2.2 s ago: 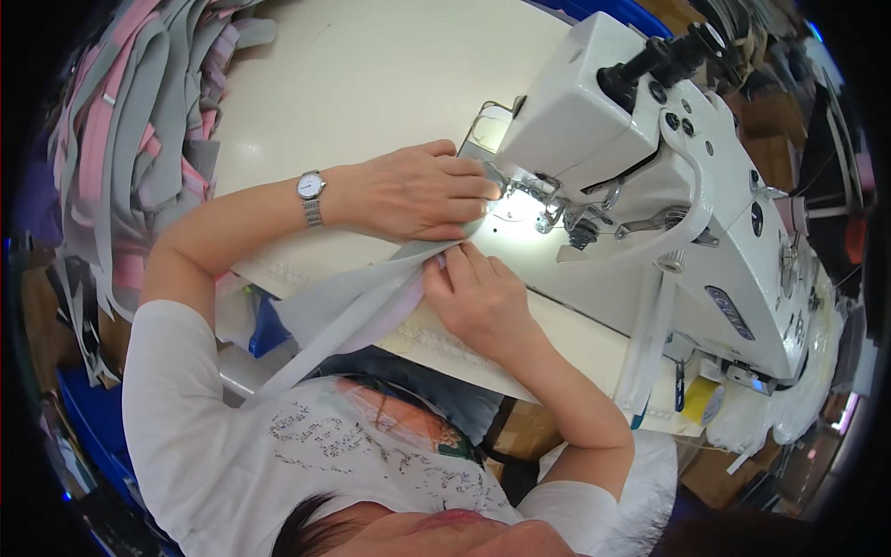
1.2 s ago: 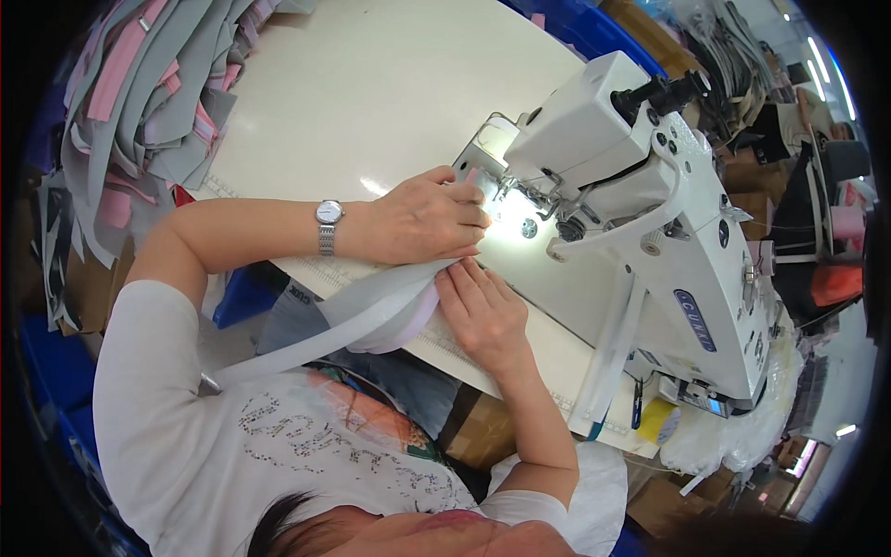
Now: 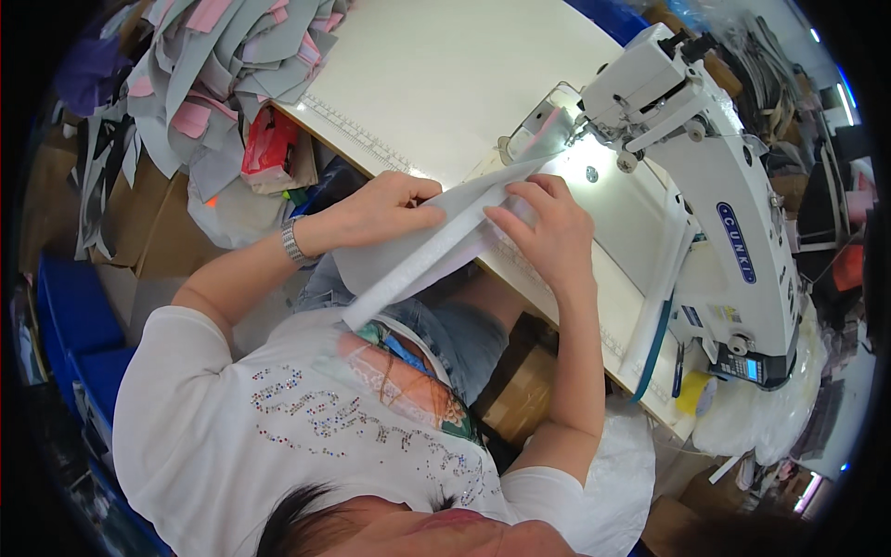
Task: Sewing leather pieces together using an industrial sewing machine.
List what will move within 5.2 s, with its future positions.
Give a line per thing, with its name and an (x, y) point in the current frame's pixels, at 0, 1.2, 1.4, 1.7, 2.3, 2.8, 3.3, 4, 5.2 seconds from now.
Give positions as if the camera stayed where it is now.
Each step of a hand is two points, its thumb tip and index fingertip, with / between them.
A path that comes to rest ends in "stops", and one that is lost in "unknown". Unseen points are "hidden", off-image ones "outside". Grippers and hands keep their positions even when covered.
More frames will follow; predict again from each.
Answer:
grey and pink leather strip with zipper: (459, 220) (485, 231) (485, 232) (488, 229) (473, 239) (469, 240) (472, 238) (509, 221) (486, 220)
left hand: (439, 219)/(426, 219) (475, 258)/(481, 246) (475, 243)/(496, 235) (455, 277)/(518, 243) (410, 305)/(407, 283) (450, 264)/(446, 282) (463, 275)/(445, 282) (468, 253)/(492, 207) (496, 215)/(511, 191)
right hand: (500, 211)/(513, 190) (474, 273)/(476, 261) (472, 273)/(474, 261) (476, 270)/(481, 258) (489, 268)/(486, 247) (485, 268)/(472, 237) (477, 272)/(470, 245) (526, 250)/(530, 235) (465, 285)/(466, 258)

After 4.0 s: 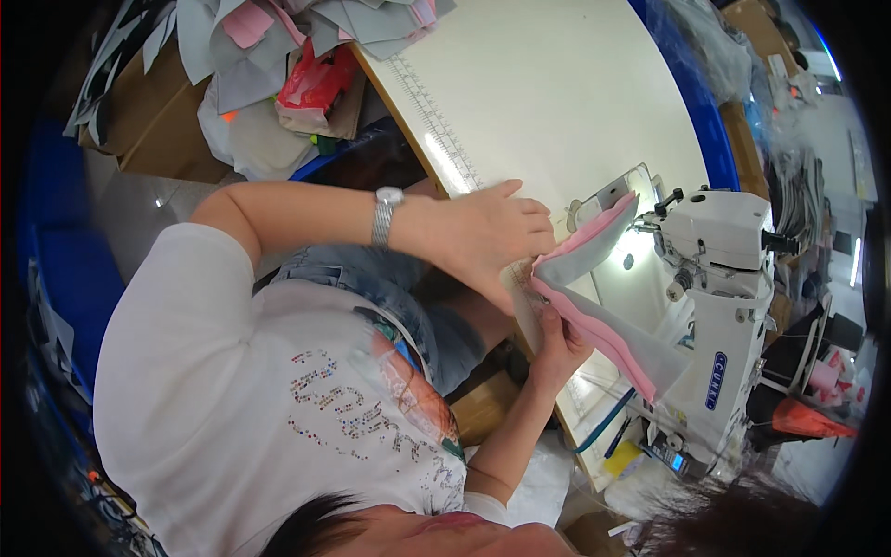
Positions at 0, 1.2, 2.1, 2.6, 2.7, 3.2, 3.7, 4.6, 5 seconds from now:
grey and pink leather strip with zipper: (546, 276) (528, 268) (530, 264) (549, 257) (555, 251) (568, 235) (586, 237) stops
left hand: (498, 291)/(539, 260) (538, 266)/(559, 248) (531, 264)/(560, 250) (537, 271)/(561, 251) (551, 263)/(573, 245) (583, 239)/(586, 230) (488, 305)/(526, 280) (495, 285)/(519, 263) (479, 285)/(495, 281)
right hand: (547, 306)/(555, 292) (486, 322)/(499, 300) (501, 309)/(511, 288) (519, 299)/(529, 279) (531, 289)/(542, 272) (563, 269)/(572, 253) (570, 284)/(581, 270) (476, 287)/(464, 279) (476, 291)/(462, 291)

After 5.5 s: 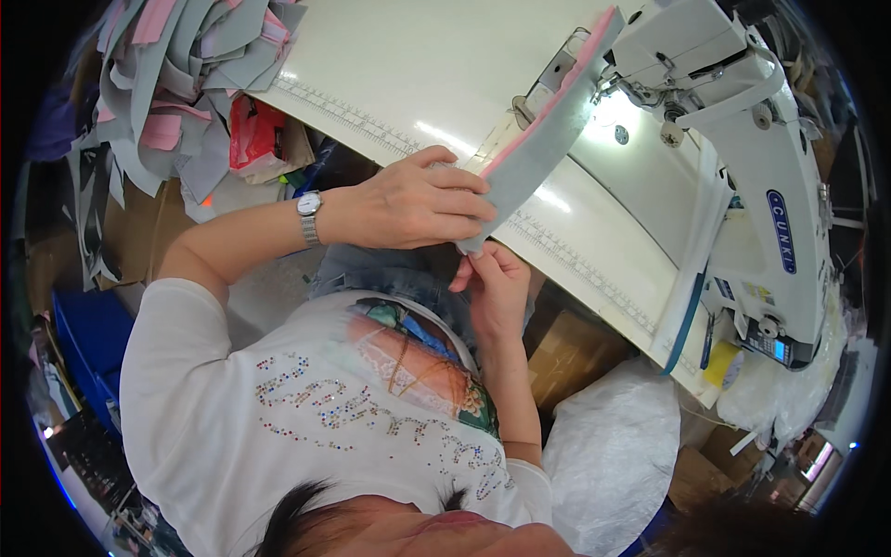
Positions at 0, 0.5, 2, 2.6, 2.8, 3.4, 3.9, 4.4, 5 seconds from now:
grey and pink leather strip with zipper: (550, 132) (551, 133) (558, 113) (559, 108) (556, 110) (559, 103) (561, 106) (572, 77) (577, 78)
left hand: (449, 234)/(469, 228) (459, 237)/(476, 225) (510, 202)/(513, 171) (524, 193)/(531, 145) (519, 196)/(535, 155) (534, 171)/(553, 142) (492, 209)/(522, 176) (513, 168)/(528, 151) (512, 175)/(522, 166)
right hand: (470, 248)/(463, 253) (503, 241)/(501, 232) (483, 281)/(482, 270) (481, 282)/(479, 273) (478, 280)/(476, 266) (492, 252)/(492, 234) (493, 254)/(490, 236) (534, 200)/(533, 184) (546, 221)/(529, 187)

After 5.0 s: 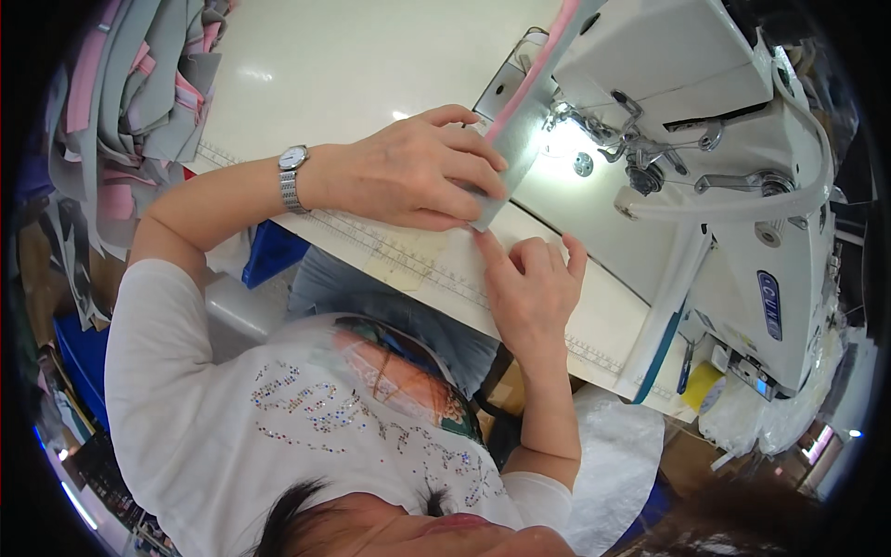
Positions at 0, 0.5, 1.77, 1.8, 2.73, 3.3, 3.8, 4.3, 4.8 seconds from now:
grey and pink leather strip with zipper: (536, 91) (547, 72) (578, 5) outside (375, 53) (362, 11) (352, 111) (339, 88) outside
left hand: (457, 218)/(467, 208) (452, 216)/(468, 216) (506, 114)/(507, 114) (507, 105)/(508, 107) (492, 138)/(518, 140) (493, 78)/(521, 67) (446, 123)/(449, 129) (345, 102)/(375, 64) outside
right hand: (503, 257)/(480, 226) (508, 260)/(494, 229) (567, 186)/(557, 161) (565, 185)/(556, 160) (552, 184)/(539, 156) (560, 192)/(547, 165) (555, 201)/(552, 169) (567, 219)/(563, 201) (572, 227)/(566, 211)

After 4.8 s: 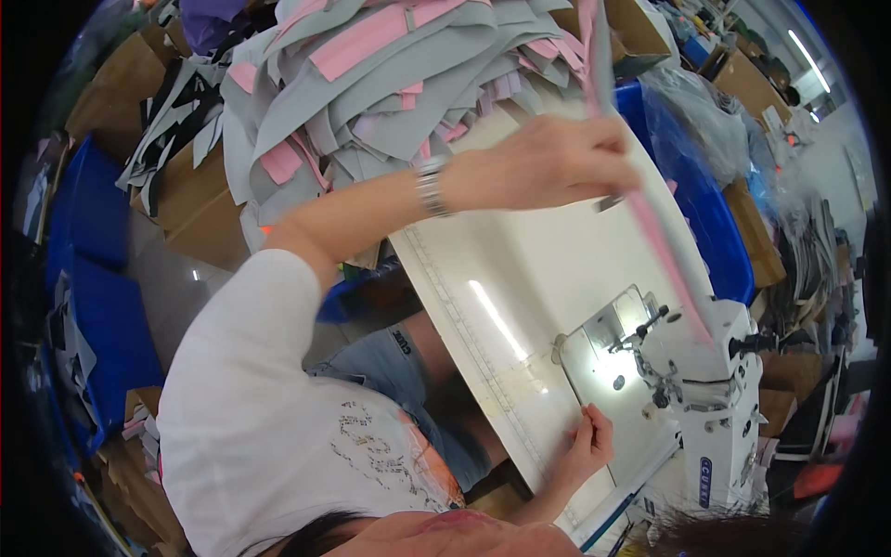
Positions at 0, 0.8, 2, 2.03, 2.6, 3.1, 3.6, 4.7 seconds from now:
grey leather panel with lilac edge: hidden hidden (515, 213) (520, 237) (541, 334) (461, 265) (558, 358) (557, 332)
white padding strip: hidden hidden hidden hidden hidden (635, 491) (630, 480) (564, 337)
left hand: (602, 192)/(631, 189) outside (526, 82)/(543, 70) (539, 76)/(563, 68) (502, 282)/(537, 262) (397, 261)/(429, 266) (523, 369)/(536, 368) (535, 312)/(562, 320)
right hand: (586, 418)/(587, 406) (656, 391)/(647, 407) (440, 318)/(521, 251) (453, 329)/(522, 265) (555, 422)/(578, 399) (494, 414)/(515, 396) (623, 490)/(633, 493) (566, 407)/(574, 392)

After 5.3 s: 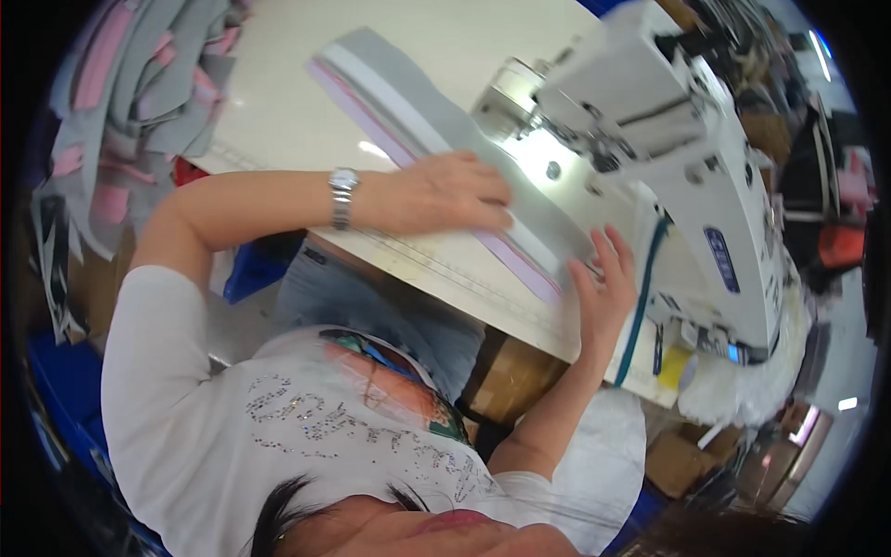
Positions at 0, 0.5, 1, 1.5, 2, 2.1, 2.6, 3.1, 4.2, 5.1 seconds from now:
grey leather panel with lilac edge: (452, 153) (442, 142) (433, 140) (414, 124) (406, 109) (408, 110) (403, 109) (407, 110) (407, 91) (412, 69)
white padding strip: (439, 150) (431, 143) (424, 140) (393, 95) (383, 81) (388, 81) (378, 72) (377, 79) (370, 62) (380, 46)
left hand: (475, 224)/(500, 222) (446, 195)/(468, 193) (447, 198)/(466, 194) (429, 159)/(449, 150) (488, 185)/(498, 175) (489, 187)/(496, 183) (473, 198)/(490, 196) (478, 195)/(494, 193) (489, 174)/(499, 169) (495, 143)/(509, 140)
right hand: (574, 264)/(595, 234) (535, 229)/(551, 197) (532, 258)/(542, 242) (523, 228)/(516, 210) (525, 234)/(514, 207) (519, 233)/(504, 209) (513, 235)/(504, 218) (539, 220)/(522, 189) (537, 203)/(526, 168) (542, 200)/(528, 174)

